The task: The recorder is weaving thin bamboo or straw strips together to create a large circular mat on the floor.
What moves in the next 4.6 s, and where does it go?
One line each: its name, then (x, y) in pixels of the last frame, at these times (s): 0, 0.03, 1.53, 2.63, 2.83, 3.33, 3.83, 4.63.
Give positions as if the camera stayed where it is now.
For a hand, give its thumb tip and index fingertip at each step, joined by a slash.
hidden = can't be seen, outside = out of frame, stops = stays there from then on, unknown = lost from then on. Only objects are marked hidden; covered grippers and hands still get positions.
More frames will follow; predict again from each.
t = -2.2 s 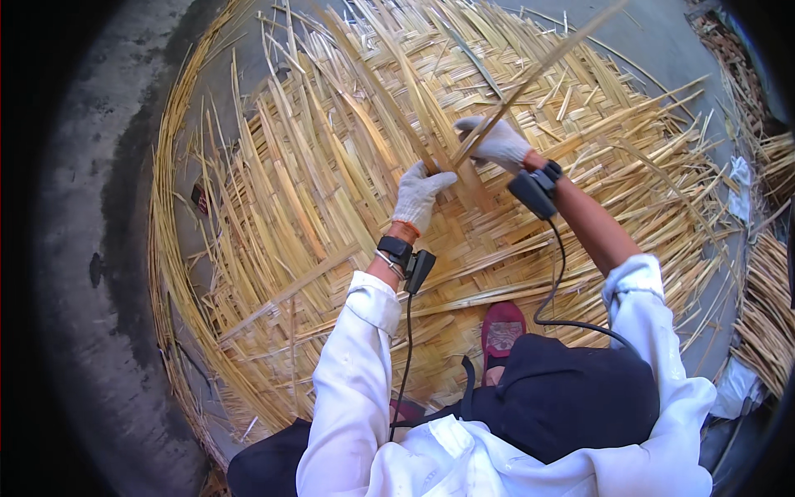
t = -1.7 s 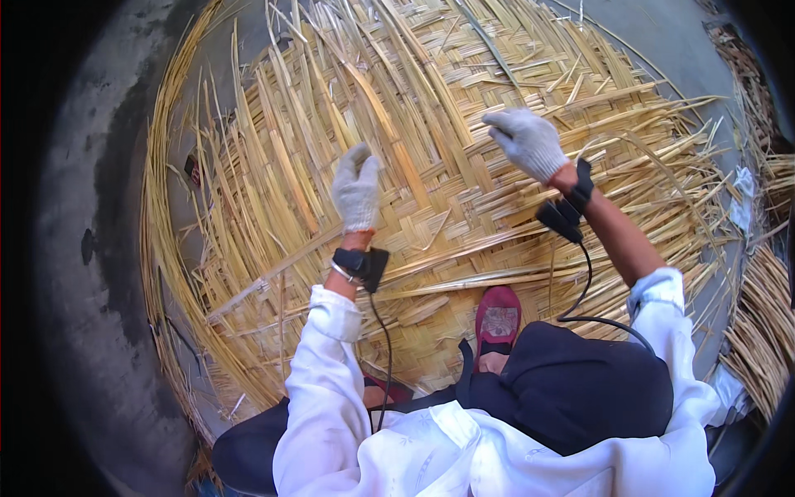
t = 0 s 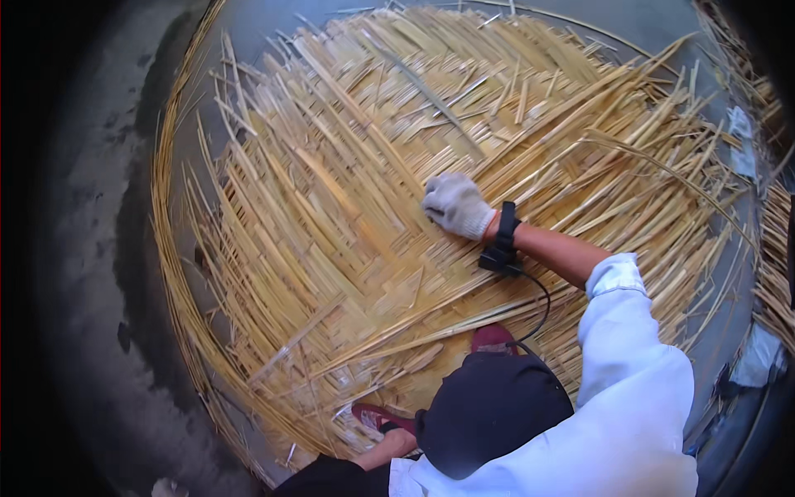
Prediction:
long flat bamboo strip: hidden hidden hidden hidden hidden (299, 321) (306, 314) (293, 254)
left hand: (190, 478)/(184, 474) (191, 490)/(184, 487) (325, 325)/(326, 310) (318, 326)/(314, 328) (321, 312)/(318, 314) (279, 342)/(280, 341) (303, 330)/(308, 328) (275, 293)/(281, 277)
right hand: (431, 211)/(437, 210) (432, 208)/(438, 208) (471, 189)/(484, 178) (434, 205)/(444, 191) (388, 206)/(393, 195) (335, 299)/(343, 288) (333, 304)/(339, 298) (324, 290)/(337, 290)

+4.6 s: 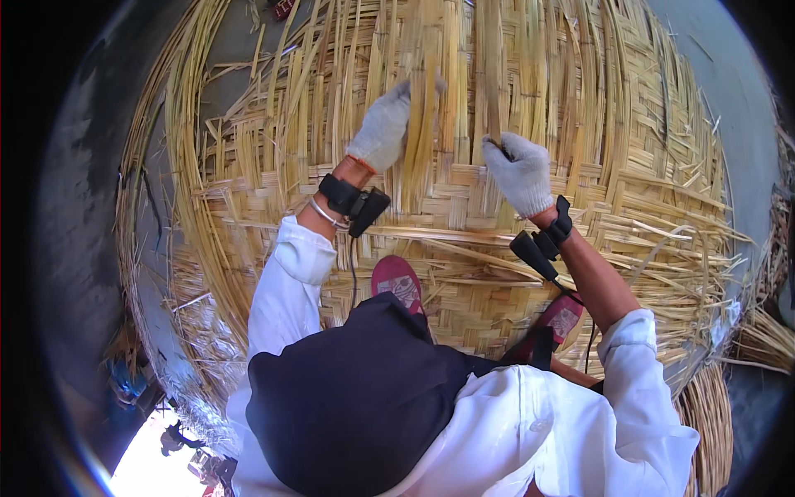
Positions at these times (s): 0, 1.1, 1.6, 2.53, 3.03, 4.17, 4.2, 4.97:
long flat bamboo strip: (492, 81) hidden hidden (285, 178) (235, 210) (249, 201) (247, 202) (259, 243)
left hand: (423, 91)/(431, 82) (410, 118)/(389, 123) (393, 106)/(415, 108) (328, 159)/(336, 156) (337, 170)/(339, 163) (340, 148)/(339, 139) (341, 146)/(339, 137) (360, 139)/(345, 123)
right hand: (488, 144)/(499, 157) (465, 140)/(466, 133) (464, 148)/(467, 146) (472, 146)/(471, 145) (368, 167)/(376, 156) (346, 136)/(359, 122) (347, 135)/(361, 119) (367, 182)/(378, 174)

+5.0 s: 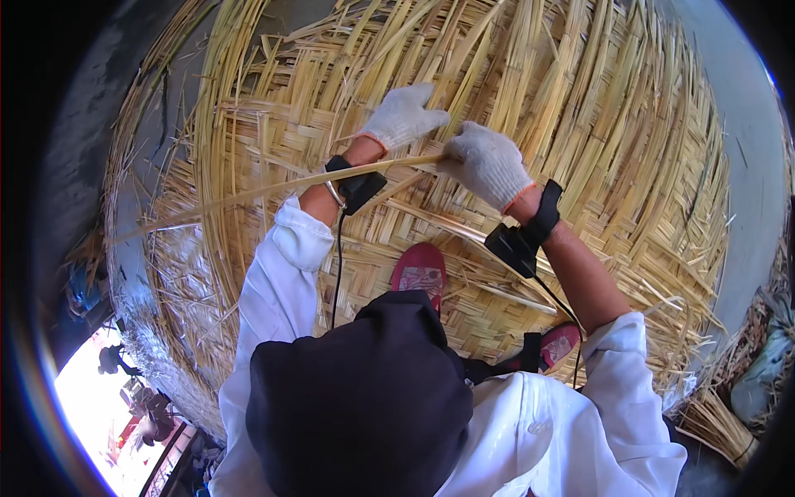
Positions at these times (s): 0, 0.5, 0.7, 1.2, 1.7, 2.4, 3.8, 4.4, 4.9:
long flat bamboo strip: (296, 185) (518, 71) (516, 74) (357, 37) (303, 114) (273, 101) (437, 26) (409, 28) (285, 66)
left hand: (444, 117)/(429, 94) (459, 113)/(441, 99) (456, 119)/(456, 105) (400, 75)/(413, 61) (361, 114)/(357, 105) (357, 106)/(343, 93) (389, 92)/(388, 82) (385, 99)/(388, 87) (335, 79)/(333, 68)
right hand: (441, 163)/(452, 159) (474, 136)/(482, 152) (475, 127)/(482, 144) (452, 127)/(457, 125) (451, 117)/(453, 118) (385, 133)/(393, 127) (409, 108)/(415, 120) (405, 109)/(412, 119) (398, 121)/(402, 119)

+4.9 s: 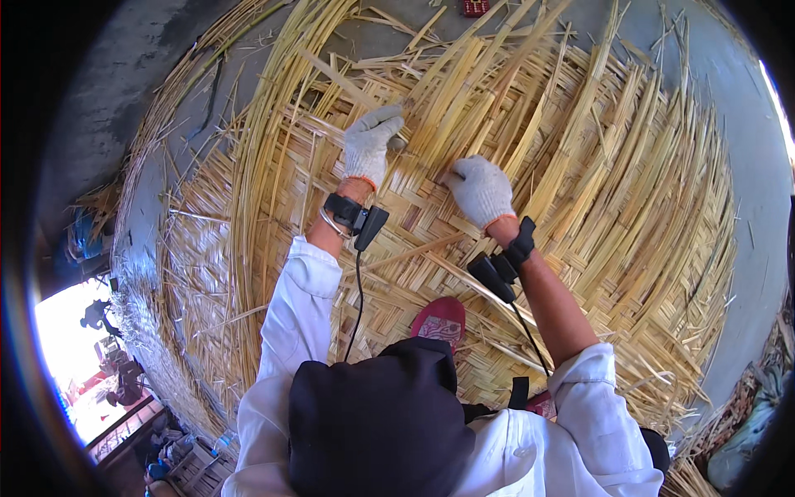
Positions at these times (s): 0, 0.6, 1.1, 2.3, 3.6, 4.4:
long flat bamboo strip: (354, 93) (325, 131) (361, 86) (396, 63) hidden hidden
left hand: (400, 121)/(399, 108) (360, 137)/(359, 130) (340, 131)/(336, 120) (389, 131)/(386, 118) (386, 108)/(386, 99) (409, 113)/(410, 107)
right hand: (451, 177)/(454, 175) (416, 151)/(417, 147) (378, 140)/(393, 148) (383, 137)/(392, 141) (424, 110)/(431, 95) (581, 140)/(581, 140)

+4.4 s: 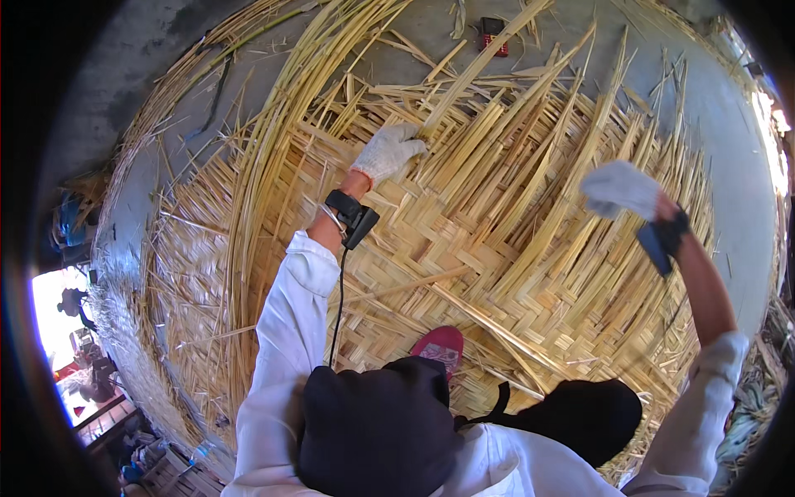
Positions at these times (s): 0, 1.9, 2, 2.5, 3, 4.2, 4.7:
pale bamboo strip: hidden (644, 287) (649, 322) (660, 375) (670, 378) hidden hidden
left hand: (424, 147)/(424, 140) (545, 313)/(550, 302) (562, 348)/(564, 344) (559, 321)/(590, 303) (556, 317)/(584, 306) (533, 333)/(549, 326) (519, 340)/(511, 338)
right hand: (585, 190)/(583, 188) (433, 298)/(433, 289) (484, 364)/(478, 356) (630, 338)/(630, 335) (623, 340)/(625, 335) (575, 367)/(579, 366) (588, 377)/(592, 372)

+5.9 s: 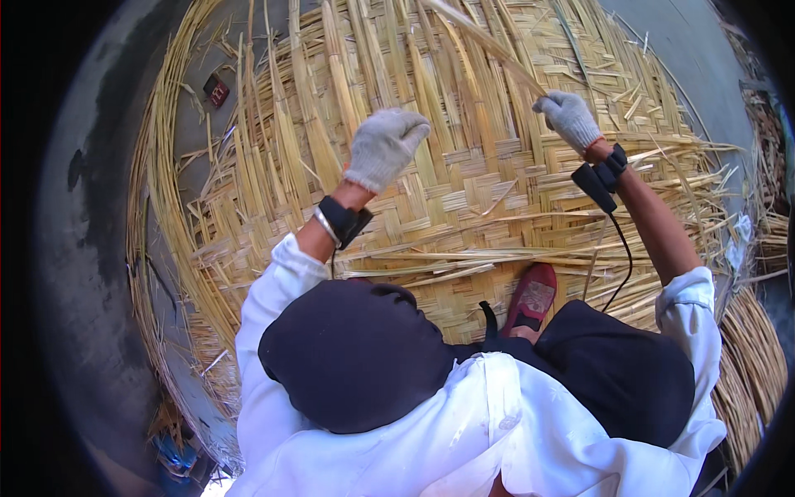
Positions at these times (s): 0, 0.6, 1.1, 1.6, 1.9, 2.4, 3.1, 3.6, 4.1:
long curved bamboo strip: (497, 50) (486, 194) (520, 177) (520, 177) (520, 177) (520, 177) hidden hidden hidden
narrow bamboo strip: hidden hidden hidden (414, 242) (412, 226) (388, 236) (354, 217) (315, 192) (387, 207)
left hand: (422, 128)/(418, 119) (428, 333)/(428, 329) (417, 316)/(421, 310) (382, 238)/(393, 242) (307, 227)/(317, 219) (360, 230)/(368, 223) (374, 215)/(369, 199) (344, 181)/(355, 188) (274, 331)/(262, 330)
right hand: (534, 106)/(532, 110) (491, 222)/(490, 220) (475, 229)/(471, 219) (443, 253)/(438, 240) (471, 240)/(473, 235) (445, 244)/(445, 236) (442, 218)/(443, 225) (418, 188)/(413, 186) (509, 197)/(500, 191)

